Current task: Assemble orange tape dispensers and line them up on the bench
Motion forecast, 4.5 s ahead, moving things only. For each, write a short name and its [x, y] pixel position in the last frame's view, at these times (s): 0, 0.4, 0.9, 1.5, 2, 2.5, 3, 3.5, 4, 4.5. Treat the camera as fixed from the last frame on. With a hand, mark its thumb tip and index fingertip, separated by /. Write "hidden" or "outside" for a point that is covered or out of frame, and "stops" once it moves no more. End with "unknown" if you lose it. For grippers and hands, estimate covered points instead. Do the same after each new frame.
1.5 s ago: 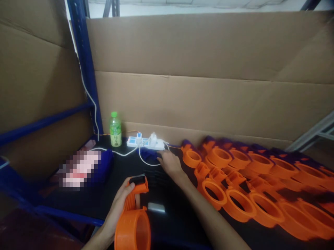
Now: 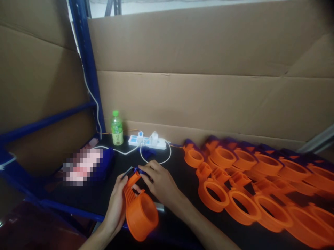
orange tape dispenser body: [139, 207] [138, 209] [133, 213] [131, 215] [131, 218] [140, 210] [132, 211] [133, 211] [134, 209] [142, 194]
small blue clip: [137, 170] [134, 172] [132, 174] [132, 176] [133, 178] [133, 173] [122, 179] [122, 179] [122, 177] [119, 183]
blue dispenser cover: hidden hidden hidden hidden hidden hidden [107, 156] [106, 156] [106, 151] [146, 146]
left hand: [128, 175]/[131, 171] [129, 176]/[130, 172] [127, 176]/[129, 174] [128, 177]/[127, 179] [129, 178]/[131, 178] [132, 177]/[143, 178] [124, 177]/[131, 193] [123, 175]/[129, 194] [124, 176]/[139, 181] [126, 180]/[127, 172]
right hand: [143, 173]/[137, 166] [138, 178]/[132, 171] [140, 177]/[133, 172] [140, 182]/[133, 176] [139, 186]/[134, 177] [143, 180]/[135, 174] [109, 150]/[114, 137] [108, 153]/[109, 138] [112, 147]/[112, 132] [155, 145]/[152, 144]

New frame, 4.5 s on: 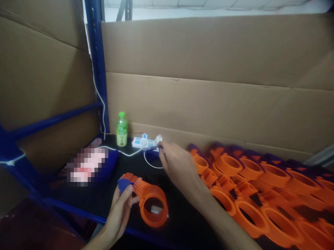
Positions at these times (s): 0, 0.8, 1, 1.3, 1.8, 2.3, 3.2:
orange tape dispenser body: [147, 198] [153, 214] [151, 206] [152, 207] [150, 211] [151, 218] [151, 220]
small blue clip: [124, 185] [124, 191] [122, 189] [124, 190] [128, 204] [130, 209] [134, 211]
blue dispenser cover: [153, 149] [141, 190] [146, 182] [146, 186] [153, 205] [156, 211] [159, 214]
left hand: [132, 183]/[132, 175] [130, 192]/[128, 177] [127, 188]/[127, 173] [130, 188]/[127, 173] [134, 203]/[125, 180] [137, 217]/[133, 183] [143, 217]/[142, 185]
right hand: [162, 149]/[159, 148] [142, 203]/[139, 186] [143, 193]/[141, 177] [144, 195]/[142, 181] [146, 189]/[150, 185] [150, 192]/[149, 188] [154, 190]/[153, 190]

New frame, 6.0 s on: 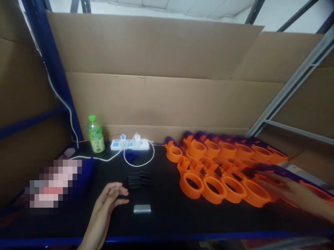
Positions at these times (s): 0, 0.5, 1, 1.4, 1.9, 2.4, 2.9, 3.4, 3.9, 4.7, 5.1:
orange tape dispenser body: [269, 186] [208, 198] [158, 207] [124, 214] [116, 220] [116, 224] [116, 225] [116, 225] [114, 227] [118, 229] [121, 231]
metal cutter blade: hidden hidden hidden hidden [138, 208] [137, 208] [138, 203] [136, 204] [144, 198] [149, 206] [148, 206]
left hand: [117, 187]/[122, 183] [117, 187]/[123, 184] [123, 196]/[129, 184] [113, 191]/[128, 185] [114, 185]/[128, 189] [119, 189]/[127, 187] [121, 189]/[128, 189] [120, 188]/[128, 189] [121, 190]/[131, 193] [127, 199]/[134, 188] [128, 202]/[133, 188]

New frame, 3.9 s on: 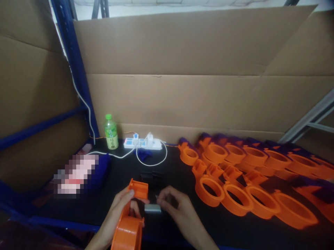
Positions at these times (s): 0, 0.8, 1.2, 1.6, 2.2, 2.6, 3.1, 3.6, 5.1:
orange tape dispenser body: [128, 223] [132, 226] [134, 228] [135, 229] [137, 228] [137, 226] [131, 220] [132, 219] [135, 221]
metal cutter blade: [157, 199] [163, 208] [162, 207] [154, 198] [146, 191] [143, 187] [137, 179] stops
black plastic insert: hidden hidden hidden hidden hidden hidden [160, 184] [163, 184] [135, 184]
left hand: [135, 188]/[144, 192] [140, 198]/[147, 187] [142, 201]/[146, 188] [145, 201]/[147, 187] [145, 200]/[151, 190] [144, 198]/[147, 187] [135, 187]/[140, 187] [134, 186]/[140, 188] [136, 187]/[139, 183]
right hand: [157, 198]/[160, 202] [160, 199]/[163, 206] [161, 201]/[164, 207] [157, 197]/[157, 200] [147, 191]/[147, 194] [146, 184]/[146, 189] [169, 186]/[166, 182] [171, 187]/[168, 182] [143, 191]/[138, 180]

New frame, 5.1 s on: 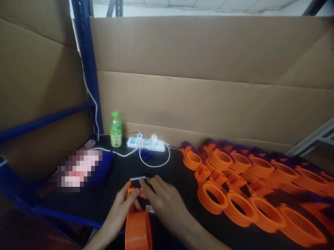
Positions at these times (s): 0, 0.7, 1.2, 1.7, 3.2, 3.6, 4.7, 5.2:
orange tape dispenser body: [137, 222] [137, 219] [131, 218] [132, 217] [131, 223] [136, 224] [134, 213] [140, 211]
metal cutter blade: [138, 178] [131, 178] [130, 178] [129, 176] [133, 180] [135, 180] hidden hidden
black plastic insert: [138, 184] [131, 182] [131, 182] [130, 180] [131, 185] [132, 185] hidden hidden
small blue clip: hidden hidden [151, 155] [157, 152] [138, 187] [139, 187] [126, 181] [125, 182]
blue dispenser cover: hidden hidden hidden hidden hidden hidden [105, 160] [127, 146]
left hand: [139, 187]/[142, 183] [132, 183]/[136, 181] [130, 182]/[136, 189] [129, 181]/[137, 191] [131, 184]/[132, 187] [135, 185]/[136, 184] [128, 179]/[126, 200] [128, 183]/[133, 184]
right hand: [146, 192]/[141, 181] [142, 189]/[135, 177] [152, 158]/[154, 153] [153, 154]/[156, 151] [147, 197]/[140, 191] [146, 194]/[141, 190] [107, 160]/[110, 147] [132, 140]/[132, 127]

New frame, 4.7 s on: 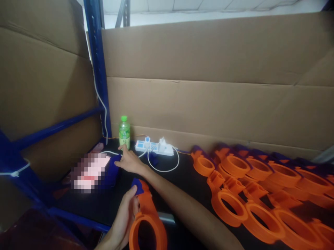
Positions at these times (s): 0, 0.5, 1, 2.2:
orange tape dispenser body: [147, 221] [152, 218] [159, 228] [158, 225]
small blue clip: [137, 186] [135, 187] [132, 193] [137, 216]
blue dispenser cover: [115, 163] [137, 150] [150, 195] [163, 215]
left hand: [139, 184]/[138, 206] [139, 188]/[144, 189] [137, 191]/[136, 183] [150, 222]/[147, 189]
right hand: [117, 164]/[119, 151] [142, 144]/[142, 131] [150, 205]/[146, 195] [157, 196]/[156, 193]

